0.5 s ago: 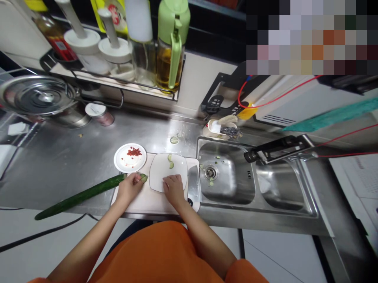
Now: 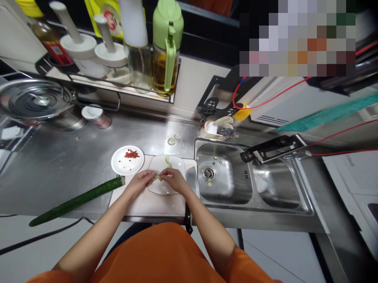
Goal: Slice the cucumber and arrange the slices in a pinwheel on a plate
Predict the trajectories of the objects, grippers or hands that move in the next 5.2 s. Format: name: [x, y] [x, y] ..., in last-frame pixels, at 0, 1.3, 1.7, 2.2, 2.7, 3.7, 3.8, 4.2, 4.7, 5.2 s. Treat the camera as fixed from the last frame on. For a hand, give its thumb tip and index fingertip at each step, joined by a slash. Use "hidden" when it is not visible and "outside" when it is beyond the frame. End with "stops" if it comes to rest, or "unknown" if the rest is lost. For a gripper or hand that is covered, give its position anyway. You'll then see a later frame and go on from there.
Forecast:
thin cucumber slice: [158, 177] [168, 161] stops
thin cucumber slice: hidden [139, 181] [139, 181] [139, 181] [139, 181] [139, 181] [139, 181] [141, 179] [164, 180] [176, 180]
left hand: [156, 172]/[155, 175] [164, 163]/[162, 161] [164, 164]/[163, 164] [164, 164]/[163, 164] [163, 164]/[163, 164] [137, 182]/[138, 180] [137, 182]/[137, 180] [140, 181]/[137, 182] [164, 173]/[161, 177] [175, 179]/[175, 176]
right hand: [161, 175]/[160, 176] [174, 160]/[172, 160] [174, 159]/[172, 160] [174, 159]/[172, 161] [173, 159]/[173, 161] [169, 186]/[168, 187] [168, 186]/[167, 188] [163, 186]/[161, 187] [167, 177]/[165, 178] [179, 178]/[178, 179]

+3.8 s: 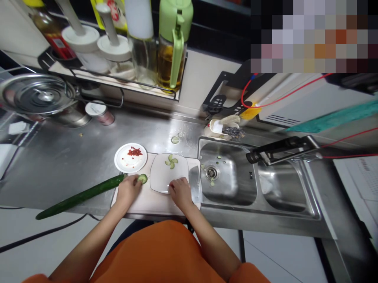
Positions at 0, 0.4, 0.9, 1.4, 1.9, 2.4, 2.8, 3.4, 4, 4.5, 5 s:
thin cucumber slice: [142, 179] [144, 178] [167, 179] [178, 179] [180, 176] [180, 175] stops
left hand: [140, 180]/[140, 178] [143, 180]/[139, 180] [167, 172]/[164, 176] [178, 179]/[178, 176] [177, 175]/[176, 175] [177, 174]/[176, 176] [176, 174]/[175, 174] [175, 174]/[175, 175] [166, 171]/[167, 171] [142, 180]/[141, 176] [143, 180]/[140, 181]
right hand: [171, 185]/[170, 187] [166, 185]/[164, 186] [170, 177]/[168, 177] [182, 178]/[181, 178] [186, 173]/[185, 173] [186, 171]/[185, 172] [186, 171]/[187, 172] [184, 182]/[184, 173] [184, 181]/[184, 174] [176, 188]/[175, 181] [173, 189]/[172, 185]

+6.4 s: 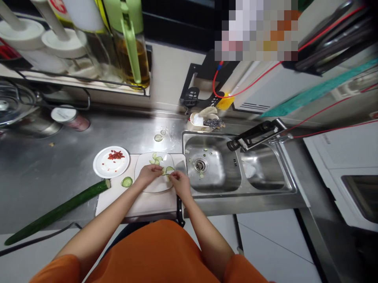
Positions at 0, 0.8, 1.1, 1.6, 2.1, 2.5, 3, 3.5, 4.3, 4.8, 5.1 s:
thin cucumber slice: [127, 182] [127, 182] [127, 182] [127, 182] [127, 182] [127, 182] [127, 182] [127, 182] [128, 181] [132, 181] [141, 181]
left hand: [163, 172]/[162, 169] [164, 166]/[165, 167] [164, 166]/[164, 167] [163, 166]/[164, 167] [160, 166]/[161, 167] [126, 181]/[125, 179] [127, 184]/[125, 182] [128, 183]/[125, 179] [125, 181]/[127, 182] [131, 183]/[131, 185] [140, 176]/[140, 179]
right hand: [170, 175]/[169, 175] [171, 172]/[170, 174] [171, 173]/[170, 174] [171, 172]/[170, 174] [171, 173]/[170, 174] [165, 183]/[165, 184] [155, 188]/[157, 190] [153, 187]/[154, 189] [151, 188]/[151, 190] [139, 181]/[133, 176] [145, 178]/[143, 181]

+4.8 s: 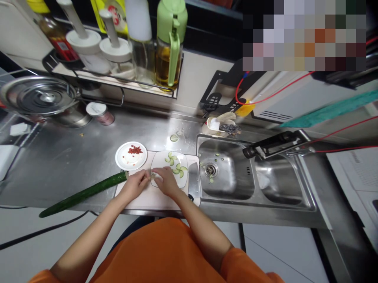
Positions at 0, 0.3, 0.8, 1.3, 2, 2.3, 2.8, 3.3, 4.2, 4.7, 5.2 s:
thin cucumber slice: [150, 176] [158, 177] [166, 179] stops
thin cucumber slice: hidden hidden [143, 175] [143, 175] [143, 175] [143, 175] [143, 175] [143, 175] [143, 175] [145, 177] [157, 180]
left hand: [149, 178]/[148, 180] [157, 172]/[157, 175] [164, 177]/[165, 173] [165, 177]/[166, 172] [163, 176]/[165, 176] [163, 176]/[165, 176] [164, 179]/[167, 180] [164, 178]/[166, 178] [142, 178]/[141, 175] [144, 179]/[141, 180] [157, 180]/[154, 180]
right hand: [156, 177]/[150, 172] [161, 175]/[159, 177] [167, 180]/[166, 181] [173, 181]/[172, 180] [172, 182]/[169, 183] [171, 183]/[170, 184] [169, 191]/[165, 188] [169, 192]/[166, 187] [171, 194]/[168, 192] [170, 193]/[167, 191] [161, 178]/[158, 176]

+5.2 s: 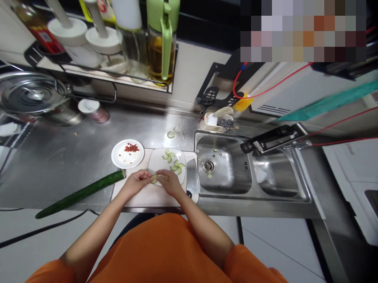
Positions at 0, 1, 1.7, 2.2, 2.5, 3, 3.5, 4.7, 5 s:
thin cucumber slice: [155, 178] [163, 175] [164, 177] [165, 177] [165, 177] [164, 178] [161, 180] stops
left hand: [154, 178]/[152, 177] [161, 177]/[162, 172] [159, 180]/[161, 179] [158, 180]/[161, 179] [158, 180]/[161, 179] [158, 180]/[161, 180] [139, 176]/[138, 173] [141, 174]/[138, 174] [145, 175]/[141, 176]
right hand: [159, 176]/[156, 173] [168, 174]/[167, 176] [170, 174]/[169, 175] [169, 174]/[169, 175] [168, 174]/[169, 175] [168, 173]/[169, 175] [171, 177]/[171, 179] [170, 186]/[170, 188] [166, 182]/[164, 182]

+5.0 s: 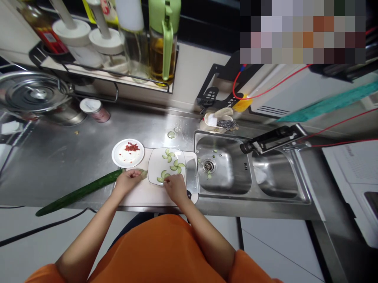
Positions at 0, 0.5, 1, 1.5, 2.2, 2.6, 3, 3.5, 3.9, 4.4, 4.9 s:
thin cucumber slice: [144, 174] [155, 175] [158, 172] [155, 166] stops
thin cucumber slice: hidden [140, 172] [140, 172] [140, 172] [140, 172] [140, 172] [140, 172] [140, 172] [140, 173] [150, 174] [153, 174]
left hand: [144, 175]/[141, 175] [155, 176]/[153, 176] [155, 175]/[157, 171] [152, 166]/[151, 165] [150, 166]/[149, 166] [150, 165]/[150, 165] [151, 165]/[150, 164] [140, 173]/[138, 170] [141, 173]/[139, 172] [150, 174]/[148, 175] [152, 168]/[151, 169]
right hand: [166, 182]/[164, 181] [158, 174]/[157, 176] [160, 174]/[159, 176] [161, 162]/[159, 164] [160, 161]/[159, 162] [162, 171]/[159, 166] [163, 171]/[159, 164] [165, 175]/[162, 172] [162, 180]/[160, 178] [155, 175]/[152, 170] [156, 174]/[154, 175]

